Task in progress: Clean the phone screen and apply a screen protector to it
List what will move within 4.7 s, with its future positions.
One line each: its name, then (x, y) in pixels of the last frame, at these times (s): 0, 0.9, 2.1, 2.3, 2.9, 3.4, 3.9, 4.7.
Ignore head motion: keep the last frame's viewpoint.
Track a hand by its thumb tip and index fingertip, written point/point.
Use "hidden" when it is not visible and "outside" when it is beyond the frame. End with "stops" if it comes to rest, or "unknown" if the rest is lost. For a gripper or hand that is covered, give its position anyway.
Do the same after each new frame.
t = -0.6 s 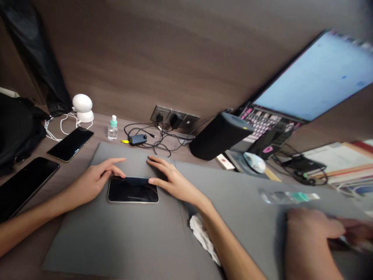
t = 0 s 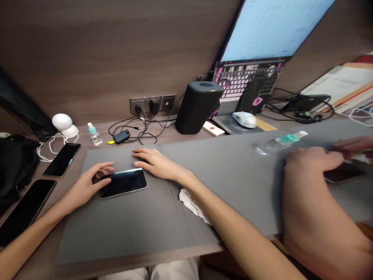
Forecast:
black-screen smartphone with silver edge: (122, 183) (122, 183) (121, 177) (121, 175) (123, 181) stops
left hand: (111, 179)/(112, 164) (108, 181)/(113, 166) (111, 187)/(113, 166) (111, 185)/(110, 161) (115, 191)/(114, 171) (114, 192)/(118, 176) (115, 192)/(117, 178) (113, 190)/(117, 174)
right hand: (133, 164)/(129, 158) (134, 168)/(130, 158) (135, 185)/(124, 166) (134, 185)/(124, 166) (133, 191)/(126, 169) (132, 187)/(126, 178) (131, 188)/(127, 181) (131, 181)/(126, 179)

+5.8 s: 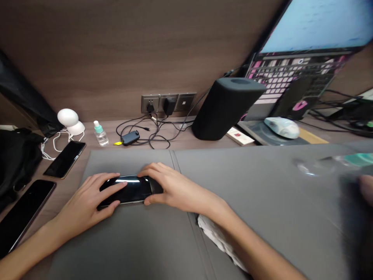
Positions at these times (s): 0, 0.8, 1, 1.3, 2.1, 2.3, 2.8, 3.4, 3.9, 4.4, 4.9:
left hand: (115, 198)/(126, 183) (113, 199)/(130, 189) stops
right hand: (144, 203)/(139, 179) (158, 178)/(140, 174) (155, 178)/(139, 176) (150, 177)/(136, 175) (151, 179)/(138, 174) (151, 179)/(138, 175) (164, 177)/(140, 171) (150, 177)/(140, 168) (143, 182)/(139, 170) (148, 180)/(140, 171) (151, 179)/(141, 172)

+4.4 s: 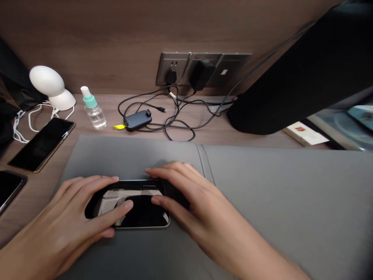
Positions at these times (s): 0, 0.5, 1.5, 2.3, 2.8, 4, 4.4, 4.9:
right hand: (158, 191)/(146, 175) (165, 190)/(147, 178) (171, 187)/(149, 179) (178, 188)/(150, 179) (178, 188)/(149, 180) (182, 192)/(144, 185) stops

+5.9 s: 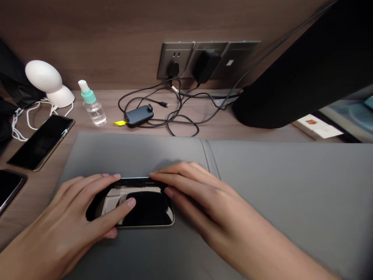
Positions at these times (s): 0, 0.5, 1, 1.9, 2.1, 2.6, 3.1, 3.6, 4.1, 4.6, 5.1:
black-screen smartphone with silver edge: (131, 202) (131, 202) (128, 202) (123, 207) (124, 206) (125, 206) (129, 208) (127, 209) (126, 209) (126, 209) (110, 213)
left hand: (102, 212)/(128, 203) (104, 215)/(128, 205) (104, 214)/(130, 203) (108, 219)/(130, 204) (107, 218)/(130, 203) (107, 219)/(131, 203) (109, 221)/(131, 204) (108, 222)/(132, 205) (109, 221)/(130, 206) (108, 222)/(130, 207) (102, 218)/(110, 176)
right hand: (172, 188)/(148, 180) (166, 190)/(147, 179) (177, 183)/(151, 173) (176, 189)/(141, 176) (177, 190)/(143, 177) (181, 193)/(143, 176) (180, 195)/(144, 175) (180, 195)/(144, 177) (175, 193)/(144, 176) (175, 185)/(145, 175) outside/(311, 193)

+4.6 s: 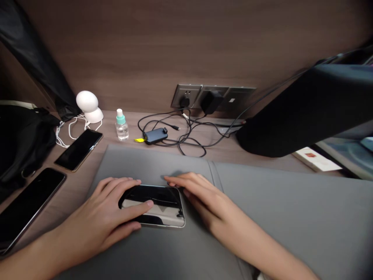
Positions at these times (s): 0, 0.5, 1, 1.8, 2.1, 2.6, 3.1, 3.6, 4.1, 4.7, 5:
black-screen smartphone with silver edge: (152, 205) (138, 207) (128, 202) (128, 202) (128, 202) (128, 202) (136, 203) (144, 201) (175, 236) stops
crumpled white tissue: outside outside (226, 256) (150, 194) (119, 194) (188, 194) (194, 176) (187, 172) (212, 163) (147, 172) (141, 178)
left hand: (133, 217)/(151, 206) (127, 214)/(138, 179) (101, 171)/(118, 162) (103, 165)/(114, 154) (94, 158)/(111, 152) (89, 156)/(109, 155) (132, 206)/(135, 179) (132, 205)/(131, 176) (169, 169)/(165, 158) (156, 185)/(151, 170) (150, 186)/(142, 171)
right hand: (189, 193)/(165, 182) (334, 216)/(282, 199) (227, 238)/(214, 221) (150, 199)/(140, 197) (119, 204)/(109, 199) (205, 215)/(186, 197) (198, 166)/(183, 156) (205, 139)/(167, 166) (238, 133)/(192, 133) (156, 186)/(150, 148) (145, 190)/(144, 179)

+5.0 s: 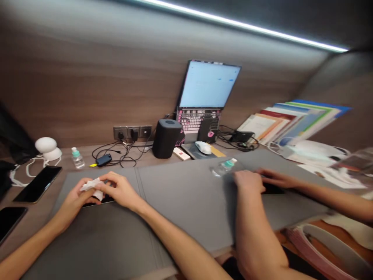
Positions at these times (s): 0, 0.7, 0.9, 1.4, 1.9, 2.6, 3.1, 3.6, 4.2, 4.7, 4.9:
crumpled white tissue: (94, 187) (99, 189) (98, 191) (98, 192) (104, 195) (107, 198) (102, 197) (109, 182) (102, 193) (99, 194) (99, 193)
left hand: (97, 189)/(96, 186) (97, 189)/(101, 191) (98, 190)/(100, 191) (99, 189)/(103, 187) (102, 193)/(107, 199) (104, 197)/(106, 205) (100, 192)/(91, 192) (90, 188)/(95, 195) (102, 195)/(109, 186) (95, 193)/(107, 188) (95, 193)/(106, 188)
right hand: (94, 190)/(95, 186) (102, 181)/(106, 185) (98, 191)/(100, 188) (98, 187)/(100, 184) (103, 186)/(104, 186) (102, 185)/(108, 186) (100, 190)/(101, 190) (111, 178)/(111, 178) (98, 192)/(101, 188) (96, 192)/(97, 185) (96, 192)/(93, 189)

